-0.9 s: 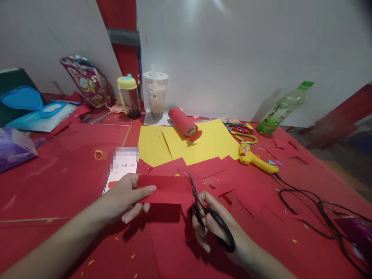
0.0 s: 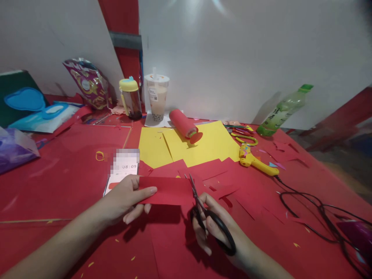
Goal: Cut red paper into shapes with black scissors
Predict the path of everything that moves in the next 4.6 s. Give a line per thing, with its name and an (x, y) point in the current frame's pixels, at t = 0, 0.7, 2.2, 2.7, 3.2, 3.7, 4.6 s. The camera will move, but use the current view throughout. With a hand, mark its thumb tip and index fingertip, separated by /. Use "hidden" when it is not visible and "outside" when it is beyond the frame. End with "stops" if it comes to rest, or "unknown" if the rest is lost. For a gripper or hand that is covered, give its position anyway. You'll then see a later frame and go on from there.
small red paper rectangle: (166, 191) (164, 191) (173, 223) (176, 205) (168, 208) (164, 170) (170, 175)
left hand: (161, 191)/(145, 213) (158, 189)/(142, 211) (170, 214)/(154, 231) (178, 207)/(171, 252) (176, 204)/(156, 245) (172, 173)/(145, 206) (181, 179)/(162, 217)
right hand: (207, 220)/(203, 217) (205, 218)/(202, 217) (184, 231)/(204, 219) (189, 215)/(208, 211) (182, 218)/(201, 212) (198, 226)/(201, 220) (208, 226)/(202, 227)

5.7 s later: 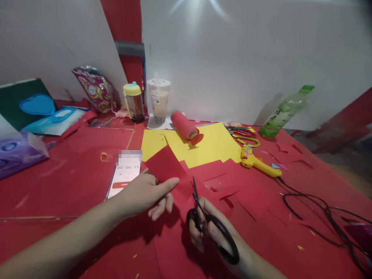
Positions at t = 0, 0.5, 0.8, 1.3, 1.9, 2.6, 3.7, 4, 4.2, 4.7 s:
black scissors: (208, 219) (208, 218) (209, 218) (214, 220) (213, 221) (212, 219) (209, 224) (208, 225) (207, 226) (205, 229)
left hand: (181, 178)/(161, 215) (182, 178)/(168, 215) (182, 178)/(168, 215) (182, 177)/(165, 216) (182, 178)/(166, 217) (183, 177)/(166, 219) (180, 180)/(154, 219) (179, 182)/(148, 219) (178, 182)/(150, 219) (177, 183)/(153, 222)
right hand: (209, 222)/(204, 226) (210, 223)/(205, 225) (211, 223)/(205, 225) (221, 227)/(207, 225) (216, 228)/(207, 227) (216, 226)/(207, 226) (214, 234)/(205, 227) (212, 237)/(206, 229) (212, 239)/(205, 229) (211, 242)/(203, 233)

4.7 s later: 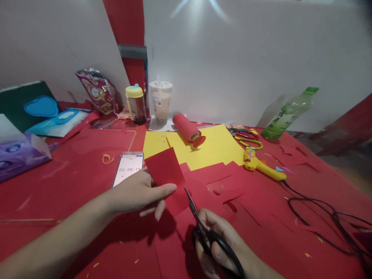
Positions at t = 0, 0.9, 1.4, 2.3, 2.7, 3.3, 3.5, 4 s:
small red paper rectangle: (169, 180) (173, 186) (172, 186) (175, 194) (175, 194) (174, 192) (173, 192) (176, 197)
left hand: (180, 187)/(155, 227) (182, 193)/(156, 227) (181, 192)/(154, 226) (186, 197)/(155, 231) (185, 197)/(155, 231) (183, 196)/(152, 224) (183, 196)/(152, 225) (186, 202)/(155, 229)
right hand: (216, 250)/(207, 239) (217, 244)/(207, 239) (215, 245)/(208, 238) (221, 241)/(205, 241) (222, 240)/(208, 240) (220, 244)/(206, 239) (220, 246)/(205, 240) (219, 240)/(203, 242)

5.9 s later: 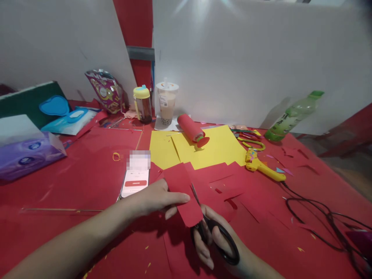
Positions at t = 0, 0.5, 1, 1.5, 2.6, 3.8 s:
small red paper rectangle: (183, 195) (183, 194) (186, 202) stops
left hand: (189, 197)/(167, 217) (189, 199)/(169, 218) (193, 206)/(175, 222) (193, 203)/(176, 221) (193, 206)/(174, 222) (195, 205)/(179, 222)
right hand: (213, 227)/(203, 228) (216, 231)/(204, 231) (221, 226)/(203, 233) (216, 227)/(201, 231) (217, 231)/(199, 232) (211, 229)/(206, 228)

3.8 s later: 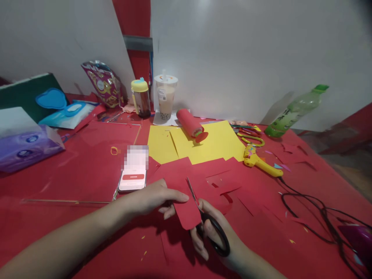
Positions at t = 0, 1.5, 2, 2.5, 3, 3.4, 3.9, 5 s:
black scissors: (206, 218) (206, 217) (210, 222) (223, 214) (224, 210) (213, 209) (215, 206) (218, 229)
small red paper rectangle: (183, 195) (184, 199) (183, 194) (178, 187) (185, 197) (188, 199) (192, 194) (181, 181)
left hand: (189, 198)/(173, 214) (190, 202)/(175, 218) (190, 197)/(167, 218) (184, 188)/(161, 214) (192, 199)/(171, 219) (192, 198)/(179, 223) (185, 188)/(195, 179) (183, 187)/(186, 178)
right hand: (204, 221)/(200, 220) (204, 221)/(190, 220) (212, 226)/(195, 222) (224, 218)/(215, 215) (203, 211)/(212, 202) (195, 212)/(213, 208) (198, 207)/(216, 206) (228, 250)/(210, 227)

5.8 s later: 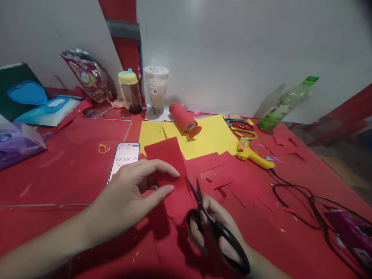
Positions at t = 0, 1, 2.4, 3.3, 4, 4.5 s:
small red paper rectangle: (171, 178) (174, 184) (175, 185) (180, 193) (177, 189) (176, 189)
left hand: (172, 186)/(175, 179) (173, 191)/(180, 184) (175, 190)/(177, 172) (178, 197)/(181, 174) (175, 195)/(180, 174) (174, 195)/(179, 173)
right hand: (217, 246)/(203, 220) (214, 241)/(202, 224) (213, 241)/(203, 228) (229, 243)/(202, 225) (218, 237)/(201, 224) (216, 238)/(202, 226)

